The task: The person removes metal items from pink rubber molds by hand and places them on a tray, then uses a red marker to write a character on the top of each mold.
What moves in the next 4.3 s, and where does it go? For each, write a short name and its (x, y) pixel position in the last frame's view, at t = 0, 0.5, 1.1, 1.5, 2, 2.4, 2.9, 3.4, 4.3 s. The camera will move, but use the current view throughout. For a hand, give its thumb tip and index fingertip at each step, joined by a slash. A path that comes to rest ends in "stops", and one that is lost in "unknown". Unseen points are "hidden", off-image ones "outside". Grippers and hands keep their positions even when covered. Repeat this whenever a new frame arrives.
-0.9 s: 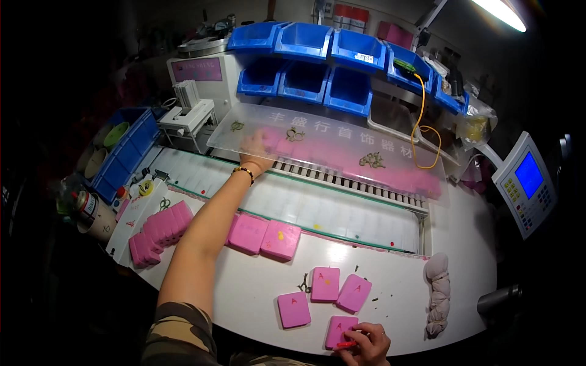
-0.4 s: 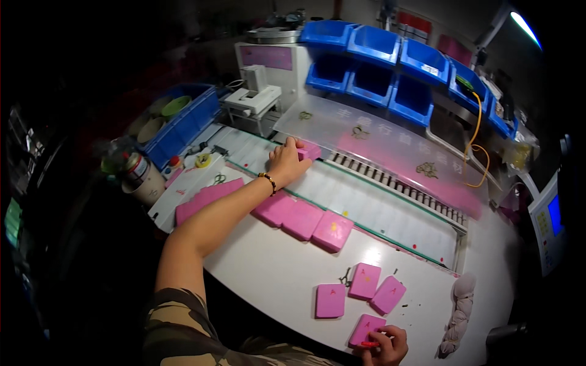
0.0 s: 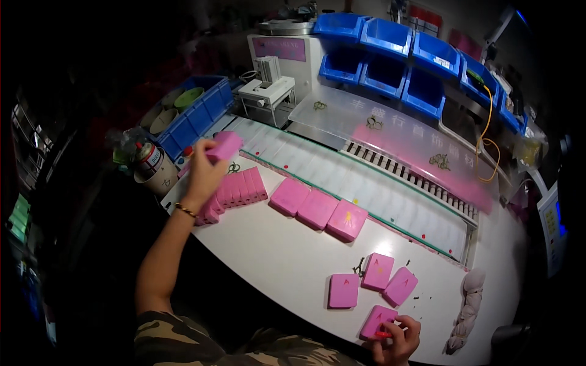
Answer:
pink rubber mold: (224, 145) (190, 169) (197, 175) stops
pink rubber mold marked A: (343, 290) (343, 290) (345, 290) (355, 273) (379, 271) (377, 267) (375, 263) stops
pink rubber mold marked A with yellow spot: (378, 272) (378, 272) (378, 272) (378, 272) (378, 272) (378, 272) (406, 288) stops
pink rubber mold marked A: (378, 324) (378, 323) (416, 317) (419, 295) hidden hidden hidden hidden hidden
red marker: (386, 335) (381, 329) (406, 307) (421, 292) (449, 267) (435, 267) (442, 271) stops
left hand: (223, 158)/(214, 142) (185, 187)/(180, 170) (342, 304)/(354, 274) (355, 293)/(373, 255) (377, 299)/(408, 261) (396, 287)/(415, 264) (397, 307)/(409, 294) stops
right hand: (380, 335)/(388, 322) (362, 339)/(382, 322) (394, 331)/(423, 321) (403, 306)/(426, 292) (438, 279)/(447, 268) (439, 277)/(443, 263) (528, 267)/(539, 257) (535, 254)/(543, 247) (543, 248)/(549, 242)

